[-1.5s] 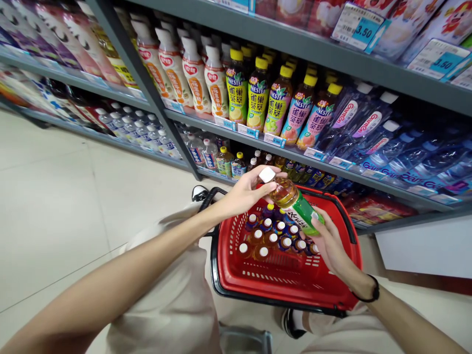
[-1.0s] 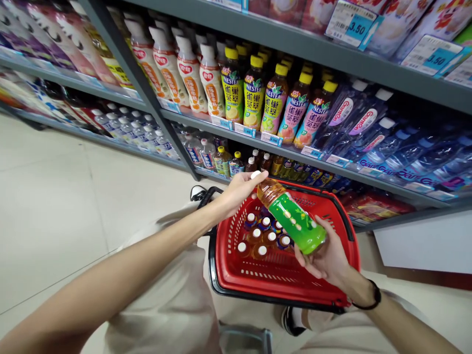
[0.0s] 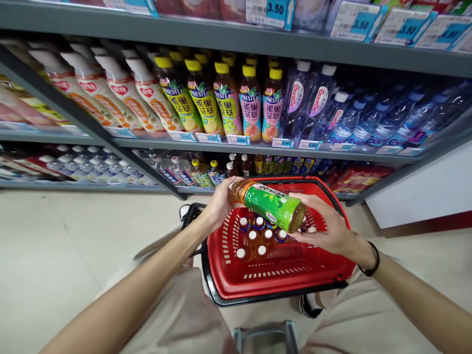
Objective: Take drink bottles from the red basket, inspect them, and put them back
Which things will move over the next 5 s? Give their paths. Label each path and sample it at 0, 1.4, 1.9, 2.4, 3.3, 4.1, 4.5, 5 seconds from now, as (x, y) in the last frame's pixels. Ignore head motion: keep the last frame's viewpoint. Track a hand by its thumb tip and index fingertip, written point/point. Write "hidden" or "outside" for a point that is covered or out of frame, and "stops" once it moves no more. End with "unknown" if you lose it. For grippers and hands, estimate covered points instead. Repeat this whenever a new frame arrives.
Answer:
green-label winter melon tea bottle: (267, 204) (279, 239) (278, 250) stops
green-label winter melon tea bottle: hidden hidden hidden hidden hidden (219, 166) (265, 191) (263, 206)
left hand: (237, 178)/(244, 181) (282, 237)/(275, 231) (281, 257)/(282, 248) (282, 257)/(281, 246) unknown
right hand: (293, 234)/(298, 201) (301, 231)/(314, 235) unknown

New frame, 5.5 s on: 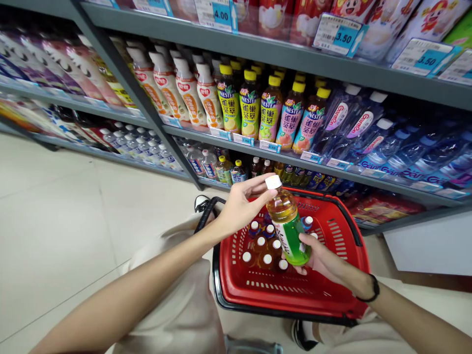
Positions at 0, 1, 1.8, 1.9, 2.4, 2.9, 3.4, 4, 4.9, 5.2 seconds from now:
green-label winter melon tea bottle: (288, 222) (287, 224) (287, 223) (287, 223) (287, 223) (286, 223) (286, 224) (292, 209) (288, 206) (287, 209)
left hand: (277, 192)/(275, 174) (277, 191)/(276, 176) (275, 188)/(273, 174) (275, 188)/(273, 174) (276, 189)/(273, 175) (276, 189)/(274, 174) (275, 189)/(274, 175) (264, 174)/(260, 180) (264, 177)/(264, 174) (262, 178)/(263, 174)
right hand: (297, 234)/(287, 249) (297, 234)/(289, 250) (291, 258)/(288, 247) (290, 256)/(289, 247) (290, 257)/(289, 251) (289, 256)/(288, 252) (289, 257)/(289, 252) (324, 215)/(298, 241) (310, 241)/(313, 207) (306, 248)/(312, 215)

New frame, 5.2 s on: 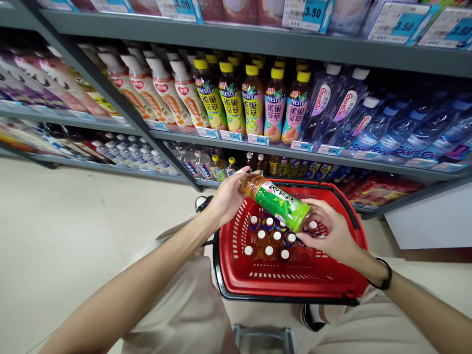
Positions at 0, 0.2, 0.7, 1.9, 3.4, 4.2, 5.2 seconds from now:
green-label winter melon tea bottle: (277, 200) (279, 197) (287, 199) (295, 192) (296, 246) (305, 257) (298, 253)
left hand: (249, 171)/(251, 167) (251, 172)/(253, 169) (255, 174)/(262, 178) (272, 193)/(273, 186) (301, 247)/(290, 234) (308, 268)/(307, 257) (275, 187)/(273, 193)
right hand: (298, 235)/(302, 203) (306, 222)/(306, 208) (330, 201)/(308, 232) (319, 192)/(310, 197) (286, 240)/(295, 252) (313, 236)/(321, 242) (313, 236)/(321, 245)

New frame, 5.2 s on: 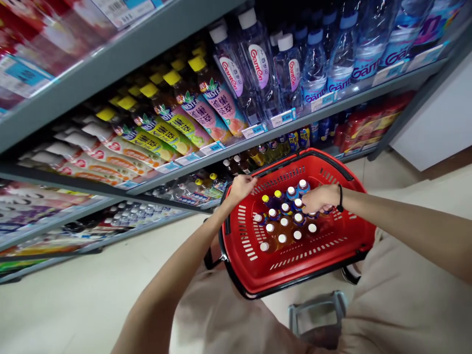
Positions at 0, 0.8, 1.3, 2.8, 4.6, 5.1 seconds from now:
green-label winter melon tea bottle: hidden hidden hidden (257, 223) (249, 242) (248, 241)
right hand: (306, 210)/(318, 215) (304, 211)/(308, 210) (308, 207)/(317, 209) (264, 207)/(257, 219) unknown

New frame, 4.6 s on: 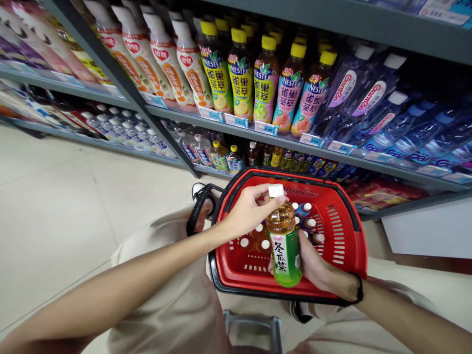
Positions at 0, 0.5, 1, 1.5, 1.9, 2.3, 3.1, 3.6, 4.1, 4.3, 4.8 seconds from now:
green-label winter melon tea bottle: (283, 239) (283, 238) (284, 238) (284, 240) (284, 240) (286, 241) (286, 242) (287, 242) (286, 240) (285, 234) (289, 208)
left hand: (290, 198)/(287, 197) (288, 197)/(287, 197) (288, 197)/(287, 197) (288, 197)/(287, 197) (288, 198)/(286, 198) (287, 196)/(284, 199) (282, 197)/(283, 202) (287, 198)/(285, 201) (286, 196)/(285, 198) (281, 187)/(281, 191) (265, 165)/(266, 178)

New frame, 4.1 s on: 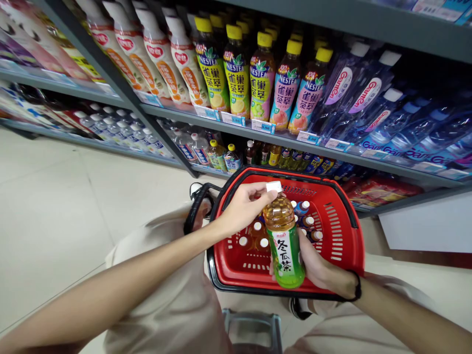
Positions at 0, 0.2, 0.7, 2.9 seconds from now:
green-label winter melon tea bottle: (283, 237) (283, 231) (286, 205) (280, 195)
left hand: (283, 193)/(283, 195) (278, 184)/(278, 189) (262, 162)/(263, 176) unknown

